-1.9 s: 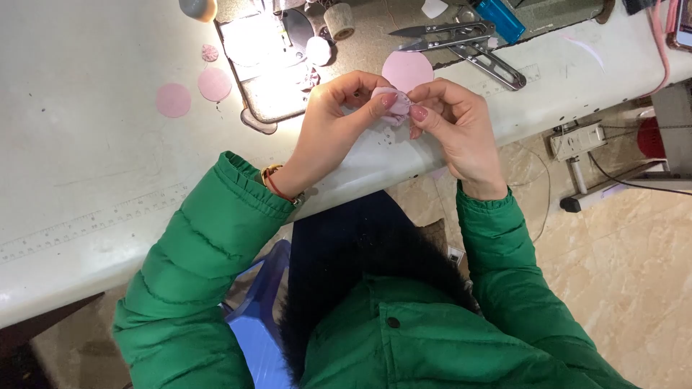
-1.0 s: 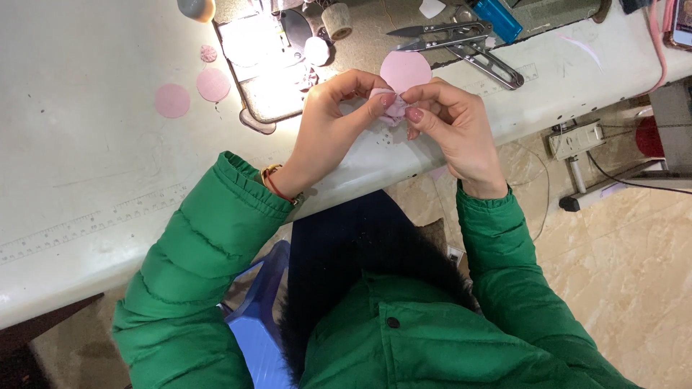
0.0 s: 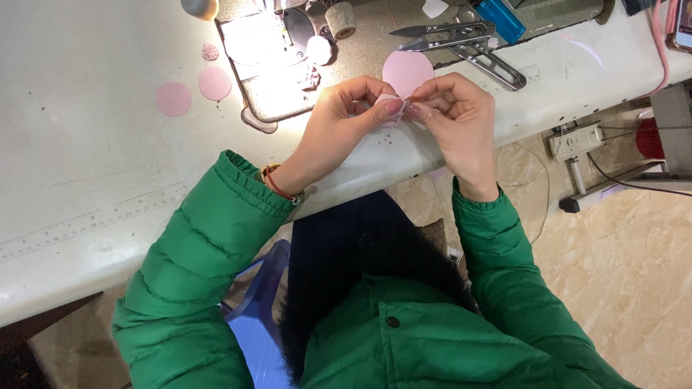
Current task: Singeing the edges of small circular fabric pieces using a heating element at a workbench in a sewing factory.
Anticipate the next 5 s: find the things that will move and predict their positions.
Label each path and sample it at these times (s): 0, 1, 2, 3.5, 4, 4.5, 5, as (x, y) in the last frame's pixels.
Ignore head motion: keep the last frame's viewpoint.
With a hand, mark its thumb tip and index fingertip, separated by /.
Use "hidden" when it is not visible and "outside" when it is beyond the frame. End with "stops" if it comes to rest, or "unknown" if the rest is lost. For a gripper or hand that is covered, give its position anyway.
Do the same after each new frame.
gathered pink fabric piece: (391, 108) (382, 96) (375, 81) (358, 71) (388, 79) (389, 81) (405, 85)
left hand: (407, 106)/(406, 105) (378, 83)/(378, 93) (374, 66)/(376, 78) (390, 105)/(380, 95) (398, 83)/(382, 82) (391, 74)/(389, 76) (409, 72)/(410, 76)
right hand: (405, 103)/(416, 92) (547, 86)/(541, 86) (339, 184)/(333, 171) (307, 188)/(288, 132) (320, 170)/(293, 124) (445, 87)/(442, 87) (439, 96)/(441, 88)

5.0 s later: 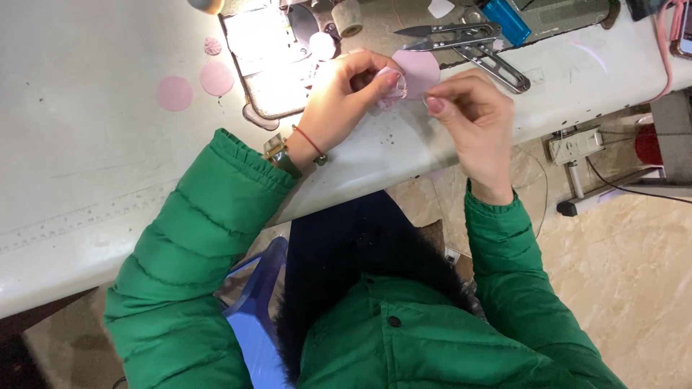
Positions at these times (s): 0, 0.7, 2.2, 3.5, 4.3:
left hand: (396, 75)/(398, 78) (387, 80)/(381, 63) (389, 78)/(385, 83) (389, 81)/(390, 84) (392, 84)/(388, 91)
right hand: (426, 99)/(429, 91) (398, 94)/(394, 75) (403, 93)/(400, 83) (409, 92)/(405, 83) (405, 94)/(399, 74)

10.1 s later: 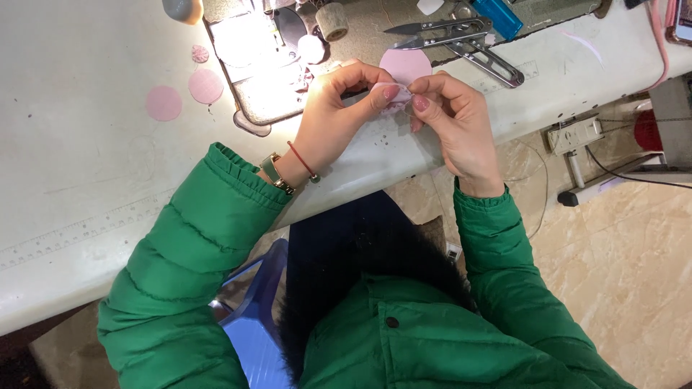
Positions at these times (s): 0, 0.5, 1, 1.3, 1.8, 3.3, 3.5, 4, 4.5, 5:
right hand: (414, 98)/(410, 93) (412, 96)/(409, 87) (413, 100)/(407, 92) (412, 102)/(405, 95) (408, 108)/(410, 93) (416, 98)/(409, 85) (416, 98)/(407, 84) (413, 96)/(403, 79) (417, 97)/(410, 93) (417, 99)/(409, 95)

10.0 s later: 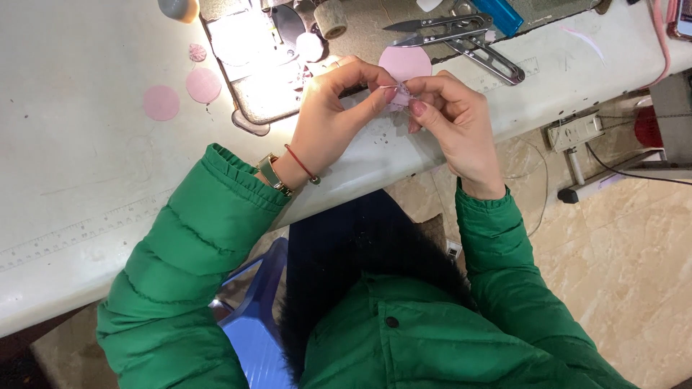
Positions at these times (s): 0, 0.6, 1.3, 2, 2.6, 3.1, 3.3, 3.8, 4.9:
right hand: (412, 102)/(407, 87) (411, 104)/(406, 90) (410, 109)/(406, 100) (415, 101)/(410, 90) (410, 103)/(403, 76) (414, 103)/(406, 94) (414, 103)/(407, 96) (410, 101)/(420, 84) (594, 85)/(590, 79)

